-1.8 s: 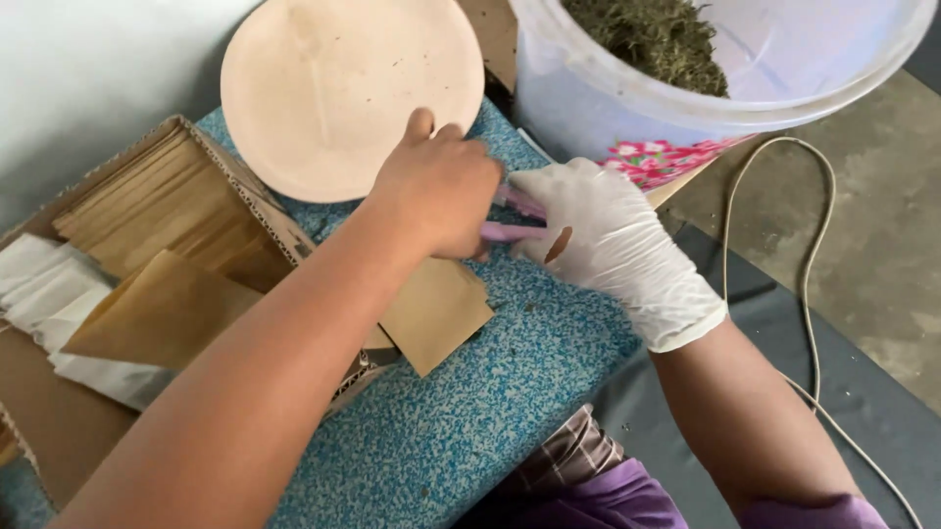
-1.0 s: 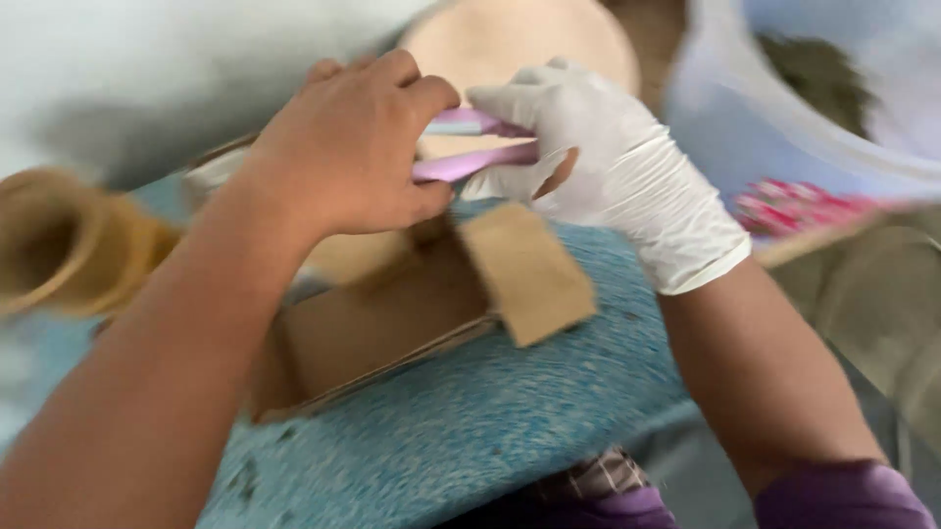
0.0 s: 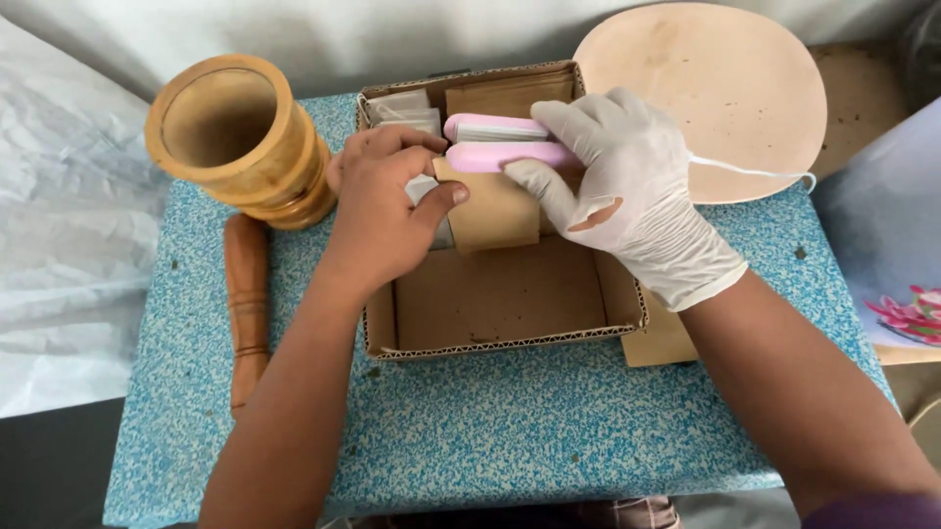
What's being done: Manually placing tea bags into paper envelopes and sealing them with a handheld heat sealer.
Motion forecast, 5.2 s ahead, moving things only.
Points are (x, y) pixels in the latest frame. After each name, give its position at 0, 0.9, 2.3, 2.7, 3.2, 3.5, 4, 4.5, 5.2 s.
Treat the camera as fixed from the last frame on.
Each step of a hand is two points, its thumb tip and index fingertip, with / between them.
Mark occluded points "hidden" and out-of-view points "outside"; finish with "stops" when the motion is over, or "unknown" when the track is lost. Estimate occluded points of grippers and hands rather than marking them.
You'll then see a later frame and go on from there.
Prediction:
pink handheld heat sealer: (522, 143) (518, 147) (516, 157) (512, 162) (517, 151) stops
brown paper envelope: (491, 204) (489, 207) (492, 226) (498, 212) (489, 209) stops
left hand: (463, 190)/(439, 186) (461, 187)/(449, 192) (520, 184)/(501, 141) (510, 189)/(483, 149) (497, 179)/(486, 135) (496, 182)/(483, 146) (498, 187)/(485, 134) (498, 181)/(478, 157) (485, 170)/(472, 145)
right hand: (511, 162)/(538, 120) (517, 152)/(550, 149) (516, 157)/(571, 180) (513, 159)/(566, 181) (524, 151)/(564, 182) (522, 157)/(562, 181) (524, 148)/(568, 178) stops

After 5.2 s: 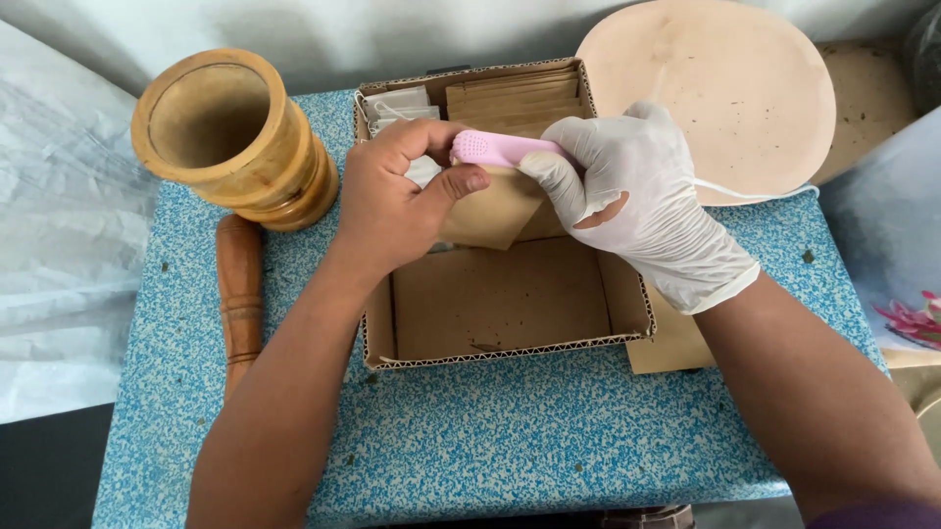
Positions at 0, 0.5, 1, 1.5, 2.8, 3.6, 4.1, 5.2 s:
left hand: (488, 171)/(474, 145) (498, 172)/(478, 152) (494, 174)/(470, 159) (497, 177)/(460, 165) (501, 175)/(478, 151) (484, 156)/(472, 167) (484, 155)/(467, 174) (485, 152)/(465, 173)

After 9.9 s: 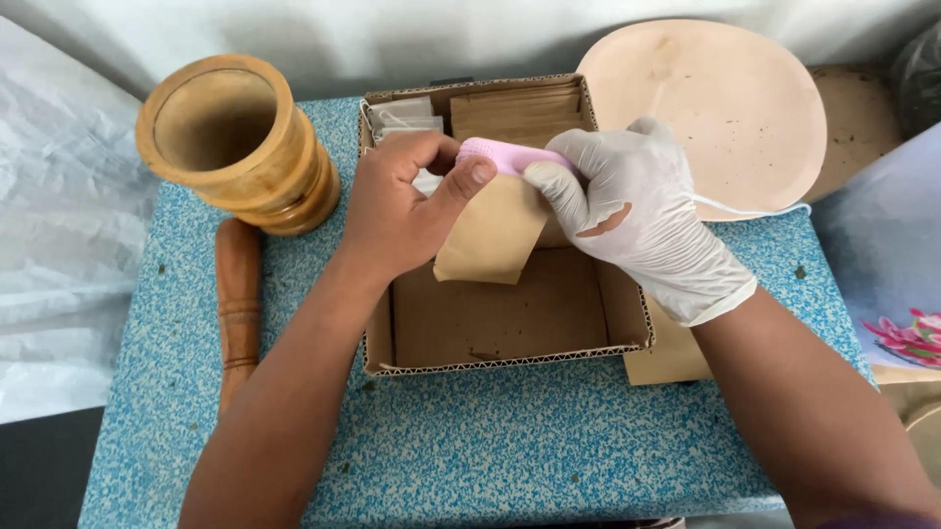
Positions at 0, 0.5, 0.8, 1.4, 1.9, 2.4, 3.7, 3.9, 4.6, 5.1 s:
pink handheld heat sealer: (526, 159) (525, 158) (523, 159) (549, 150) (548, 138) (725, 119) (798, 289) (800, 289) (834, 321) (834, 321)
brown paper envelope: (493, 229) (492, 227) (492, 228) (525, 213) stops
left hand: (487, 164)/(471, 181) (489, 162)/(467, 185) (487, 163)/(463, 189) (502, 212)/(478, 134) (507, 205)/(473, 119) (625, 225)/(630, 80) (751, 321)/(728, 273) (751, 323)/(731, 269) (763, 292)/(754, 224) (491, 242)/(484, 158)
right hand: (533, 161)/(567, 192) (532, 159)/(566, 187) (530, 161)/(570, 192) (548, 147)/(610, 171) (549, 145)/(587, 145) (695, 154)/(729, 97) (746, 314)/(793, 277) (745, 309)/(800, 273) (777, 270)/(833, 249) (568, 220)/(568, 147)

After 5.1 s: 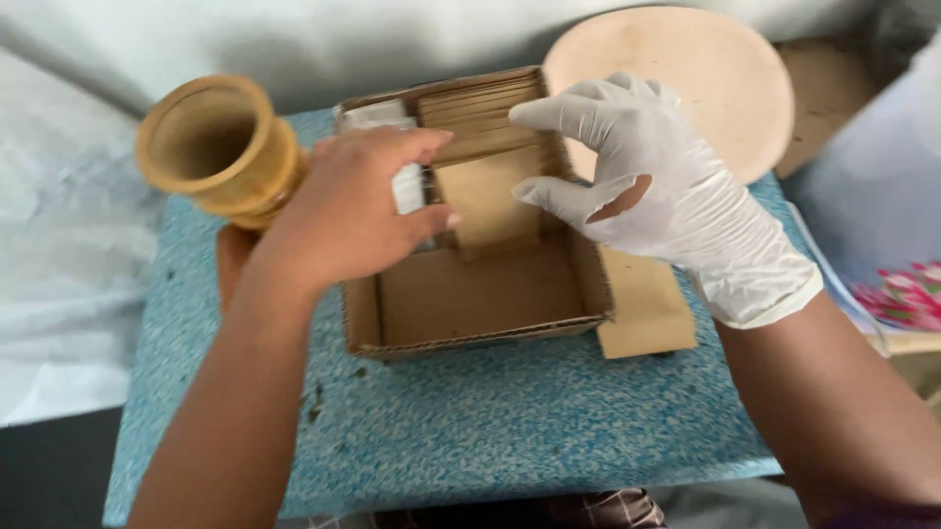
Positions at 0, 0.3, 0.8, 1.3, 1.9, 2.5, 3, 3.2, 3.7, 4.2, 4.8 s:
brown paper envelope: (493, 198) (493, 198) (487, 181) (501, 215) (505, 215) (499, 211) (499, 212) (498, 211) (499, 214) (487, 213) (487, 213)
left hand: (457, 214)/(449, 137) (440, 240)/(421, 150) (442, 225)/(434, 193) (449, 201)/(456, 178) (461, 211)/(459, 154) (454, 209)/(442, 176) (457, 205)/(442, 188) (460, 207)/(443, 197) (461, 197)/(464, 192) (465, 211)/(457, 168) (388, 194)/(385, 169)
right hand: (528, 190)/(521, 120) (498, 173)/(458, 112) (485, 145)/(486, 86) (521, 199)/(513, 174) (542, 197)/(536, 189) (534, 212)/(542, 170) (540, 206)/(538, 166) (537, 209)/(541, 166) (531, 190)/(527, 182) (515, 205)/(501, 163) (452, 208)/(437, 159)

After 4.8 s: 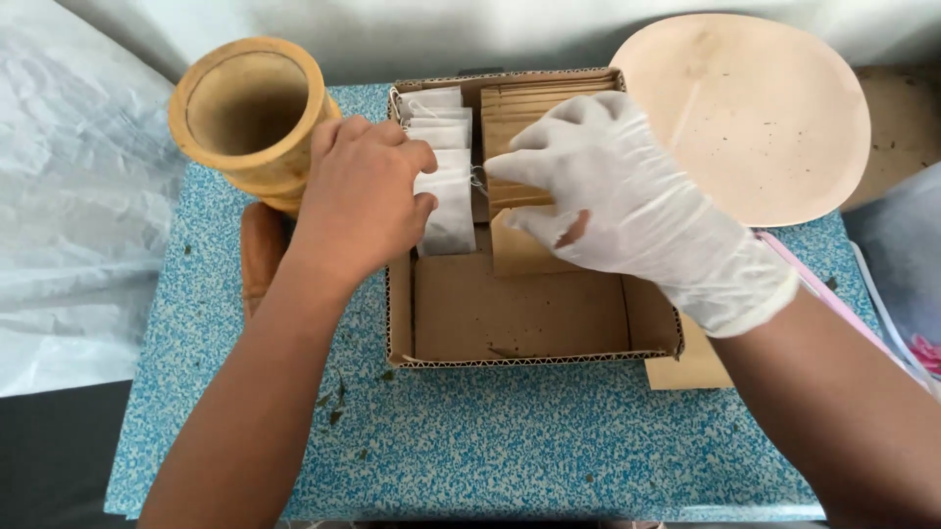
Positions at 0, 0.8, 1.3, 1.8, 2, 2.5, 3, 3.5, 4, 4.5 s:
white tea bag: hidden hidden hidden (450, 183) (450, 185) (450, 149) (566, 224) (554, 245) (546, 248) (545, 250)
left hand: (431, 201)/(429, 174) (427, 202)/(417, 174) (424, 189)/(420, 172) (414, 177)/(417, 187) (411, 177)/(414, 180) (421, 144)/(419, 154) (545, 217)/(549, 191) (529, 237)/(538, 209) (514, 244)/(521, 210) (451, 204)/(479, 173)
right hand: (506, 226)/(494, 172) (479, 203)/(477, 173) (476, 196)/(468, 169) (470, 203)/(457, 178) (470, 195)/(459, 180) (453, 172)/(465, 158) (582, 223)/(583, 223) (583, 237)/(591, 230) (577, 241)/(582, 222) (572, 237)/(587, 223)

